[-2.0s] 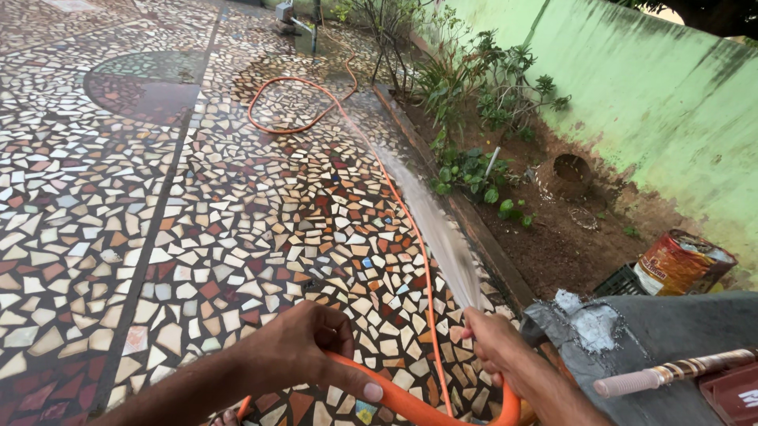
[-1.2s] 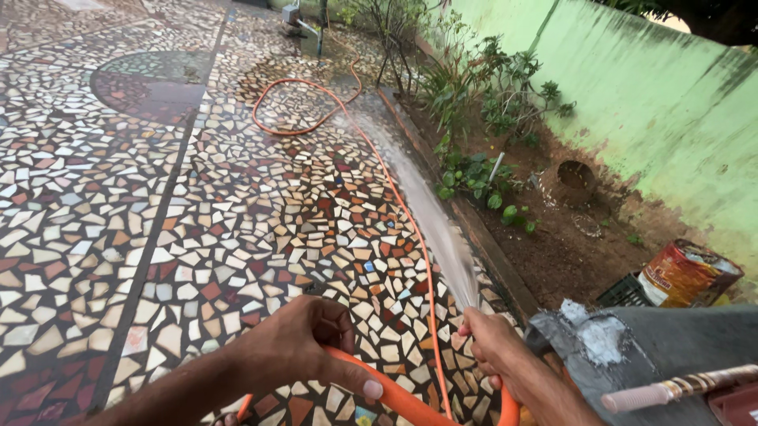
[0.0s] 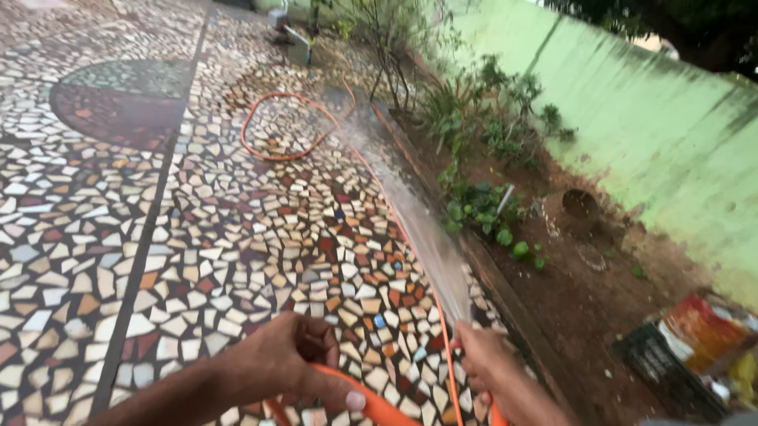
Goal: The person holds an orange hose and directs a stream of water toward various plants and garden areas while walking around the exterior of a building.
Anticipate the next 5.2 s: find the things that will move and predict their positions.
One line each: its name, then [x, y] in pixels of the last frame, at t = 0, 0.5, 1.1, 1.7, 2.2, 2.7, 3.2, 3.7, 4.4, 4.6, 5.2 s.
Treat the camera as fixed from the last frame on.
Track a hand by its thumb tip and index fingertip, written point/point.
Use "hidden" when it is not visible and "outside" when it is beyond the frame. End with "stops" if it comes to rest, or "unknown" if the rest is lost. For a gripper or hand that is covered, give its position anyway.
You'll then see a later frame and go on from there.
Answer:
orange garden hose: [385, 411] [380, 322] [416, 183] [420, 173] [420, 155] [429, 162] [437, 161] [437, 151] [431, 135] [428, 135] [425, 131]
left hand: [353, 401]/[324, 376] [341, 286]/[316, 283] [364, 157]/[341, 153] [366, 151]/[351, 157] [374, 142]/[359, 153] [381, 160]/[367, 169] [396, 165]/[380, 176] [392, 146]/[376, 153] [386, 129]/[373, 134] [385, 130]/[371, 136] [379, 129]/[367, 132]
right hand: [458, 333]/[456, 349] [436, 284]/[439, 294] [463, 174]/[457, 180] [466, 137]/[468, 143] [462, 112]/[463, 118] [461, 108]/[464, 114] [470, 102]/[473, 106] [473, 97]/[478, 101] [471, 82]/[475, 87] [468, 79]/[473, 84] [460, 74]/[461, 80]

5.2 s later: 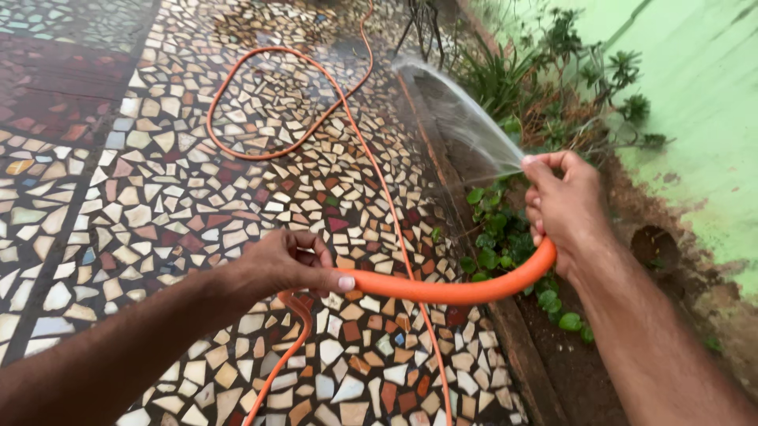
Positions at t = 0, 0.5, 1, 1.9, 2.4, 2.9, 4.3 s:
orange garden hose: [444, 293] [443, 295] [447, 296] [462, 296] [456, 304] [451, 306] [446, 291]
left hand: [348, 287]/[327, 275] [346, 286]/[325, 277] [349, 286]/[327, 275] [366, 280]/[339, 268] [362, 288]/[340, 271] [356, 289]/[336, 269] [356, 282]/[335, 268]
right hand: [530, 165]/[530, 172] [535, 163]/[537, 171] [545, 171]/[544, 178] [562, 182]/[562, 189] [548, 179]/[549, 186] [533, 178]/[536, 185] [532, 161]/[537, 167]

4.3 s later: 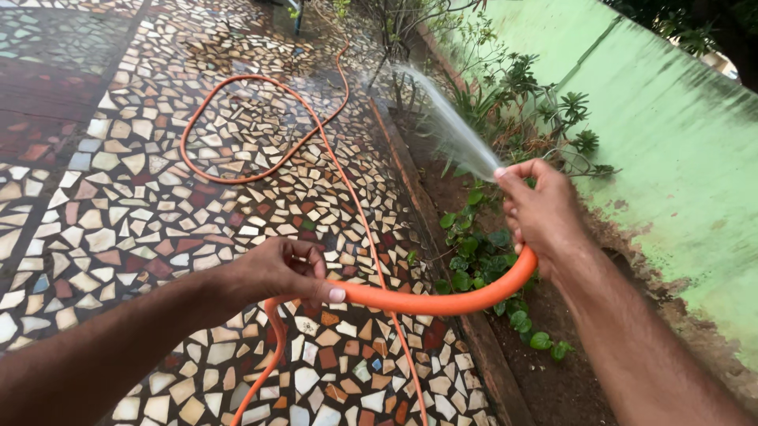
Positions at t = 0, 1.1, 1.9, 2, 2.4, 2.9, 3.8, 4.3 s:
orange garden hose: [426, 304] [412, 347] [421, 332] [422, 337] [419, 338] [423, 335] [437, 335] [444, 345]
left hand: [338, 299]/[318, 286] [319, 343]/[298, 326] [321, 325]/[301, 306] [323, 330]/[304, 310] [323, 335]/[302, 314] [326, 332]/[305, 314] [339, 332]/[320, 317] [347, 339]/[325, 325]
right hand: [501, 178]/[506, 184] [469, 216]/[471, 223] [482, 199]/[483, 208] [479, 203]/[479, 211] [477, 197]/[482, 208] [488, 192]/[491, 200] [506, 196]/[512, 204] [516, 206]/[522, 213]

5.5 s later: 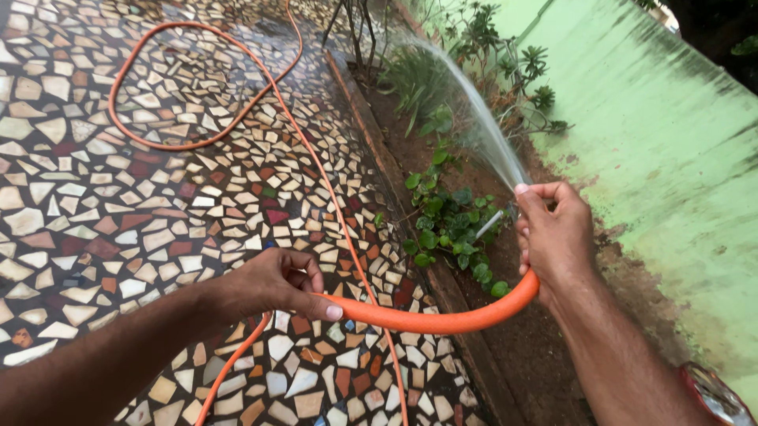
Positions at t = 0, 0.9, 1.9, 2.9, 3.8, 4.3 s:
orange garden hose: [432, 323] [469, 342] [376, 385] outside outside outside
left hand: [335, 315]/[315, 299] [371, 323]/[350, 307] [270, 392]/[238, 361] outside outside outside
right hand: [518, 190]/[525, 199] [579, 208]/[588, 217] [415, 256]/[422, 267] [272, 419]/[299, 418] outside outside/[19, 379]

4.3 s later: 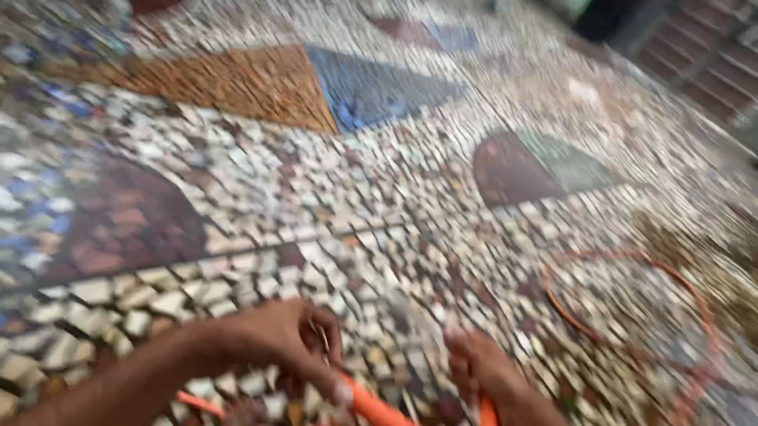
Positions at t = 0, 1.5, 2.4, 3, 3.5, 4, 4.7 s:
orange garden hose: [377, 409] outside outside outside outside outside outside
left hand: [337, 404]/[324, 382] [660, 348]/[634, 331] outside outside outside outside outside
right hand: [450, 332]/[463, 357] outside outside outside outside outside outside

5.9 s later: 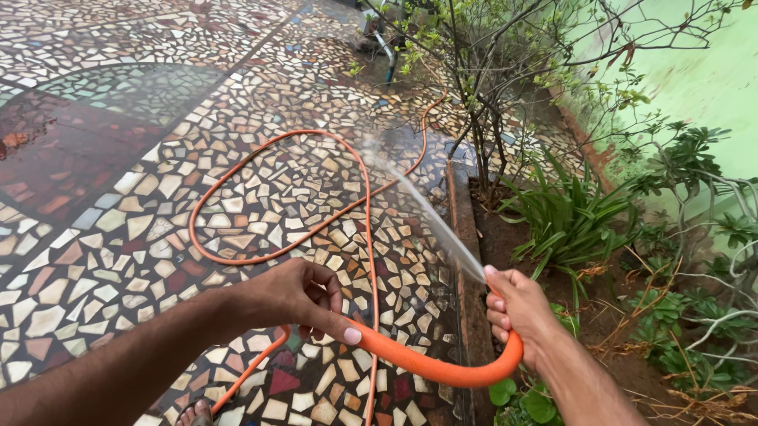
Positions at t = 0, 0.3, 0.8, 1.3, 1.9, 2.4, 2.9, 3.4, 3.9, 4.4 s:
orange garden hose: [429, 369] [421, 359] [419, 327] [420, 326] [415, 344] [359, 375] [270, 359] [249, 299] [197, 330] [135, 360]
left hand: [352, 339]/[331, 321] [342, 336]/[320, 317] [342, 320]/[315, 304] [339, 319]/[309, 305] [330, 339]/[302, 321] [255, 389]/[237, 370] [135, 386]/[123, 377] [110, 316]/[105, 312] [19, 375]/[18, 369] outside
right hand: [490, 270]/[493, 287] [482, 250]/[489, 269] [470, 224]/[475, 238] [471, 220]/[476, 235] [438, 233]/[449, 248] [347, 296]/[366, 302] [296, 247]/[309, 259] [286, 187]/[297, 201] [205, 239]/[221, 243] [167, 233]/[177, 242]

